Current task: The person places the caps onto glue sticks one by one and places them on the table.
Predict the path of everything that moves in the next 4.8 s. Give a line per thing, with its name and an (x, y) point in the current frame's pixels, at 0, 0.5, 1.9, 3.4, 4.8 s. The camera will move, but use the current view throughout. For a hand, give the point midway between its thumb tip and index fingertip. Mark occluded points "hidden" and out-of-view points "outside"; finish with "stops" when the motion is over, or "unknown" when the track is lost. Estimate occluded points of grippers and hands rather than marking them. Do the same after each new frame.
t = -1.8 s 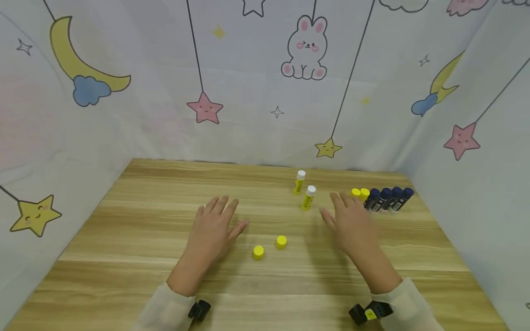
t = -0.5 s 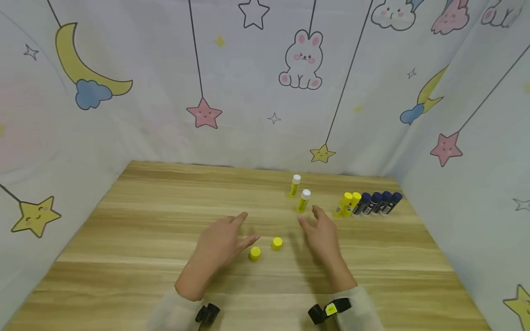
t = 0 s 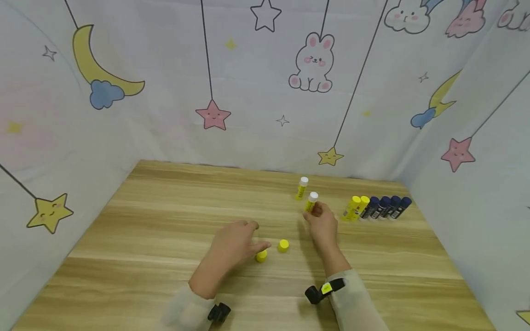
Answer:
yellow glue stick: (311, 202) (312, 201) (318, 209) (308, 232) (291, 240)
yellow glue stick cap: (262, 256) (262, 256) (263, 252) (252, 234) (262, 235)
left hand: (259, 235) (259, 242) (264, 251) (250, 234) (259, 235)
right hand: (304, 206) (304, 203) (310, 210) (299, 231) (291, 238)

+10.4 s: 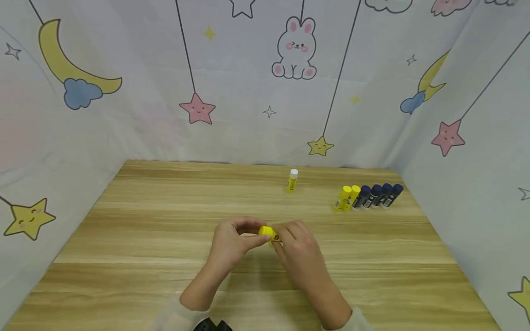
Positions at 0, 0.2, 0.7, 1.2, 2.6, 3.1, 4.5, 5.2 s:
yellow glue stick: (275, 236) (274, 236) (277, 234) (303, 225) (327, 201) (328, 200) (328, 200) (332, 198)
yellow glue stick cap: (266, 232) (267, 231) (271, 228) (301, 217) hidden hidden hidden (335, 189)
left hand: (263, 230) (266, 230) (270, 227) (256, 217) (225, 212) stops
right hand: (268, 233) (264, 232) (267, 229) (293, 216) (322, 190) (324, 188) (324, 186) (286, 213)

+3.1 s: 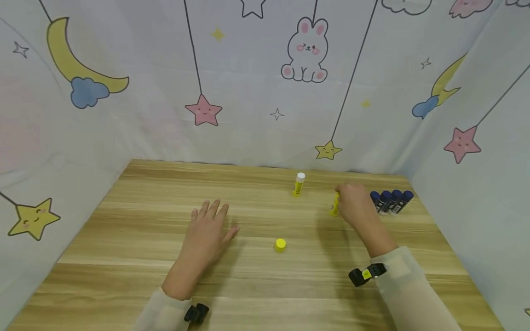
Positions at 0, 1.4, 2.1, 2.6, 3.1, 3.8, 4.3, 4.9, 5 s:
left hand: (229, 216) (231, 217) (233, 215) (256, 210) (273, 196) (290, 186) (297, 183) stops
right hand: (332, 193) (332, 191) (293, 218) (284, 231) (277, 237) (280, 245) stops

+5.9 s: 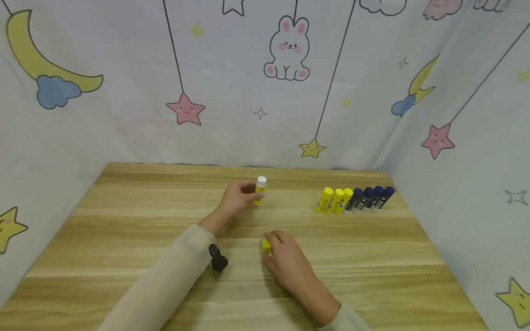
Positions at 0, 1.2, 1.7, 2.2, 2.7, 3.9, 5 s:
yellow glue stick: (259, 191) (239, 217) (235, 226) (230, 232) (231, 230) (243, 234) (244, 236)
yellow glue stick cap: (267, 244) (271, 241) (275, 234) (269, 231) (264, 232) (257, 233) (257, 235)
left hand: (259, 190) (239, 216) (235, 227) (229, 233) (227, 230) (237, 232) (241, 235)
right hand: (260, 244) (265, 240) (268, 234) (265, 229) (260, 231) (253, 232) (252, 234)

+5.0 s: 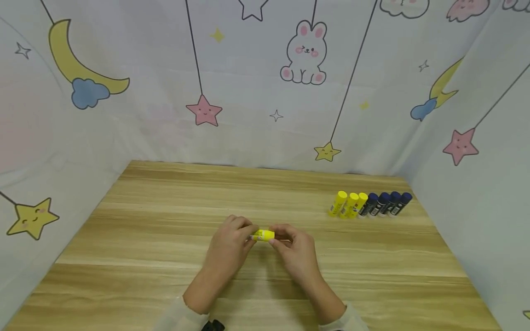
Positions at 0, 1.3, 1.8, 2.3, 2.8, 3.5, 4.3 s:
yellow glue stick: (257, 235) (262, 236) (261, 236) (264, 235) (279, 227) (314, 210) (325, 207)
yellow glue stick cap: (269, 235) (274, 236) (273, 236) (278, 232) (293, 220) (319, 200) hidden
left hand: (254, 234) (259, 236) (258, 236) (262, 235) (255, 232) (242, 218) (239, 217)
right hand: (265, 233) (269, 234) (268, 234) (273, 230) (287, 218) (311, 202) (322, 196)

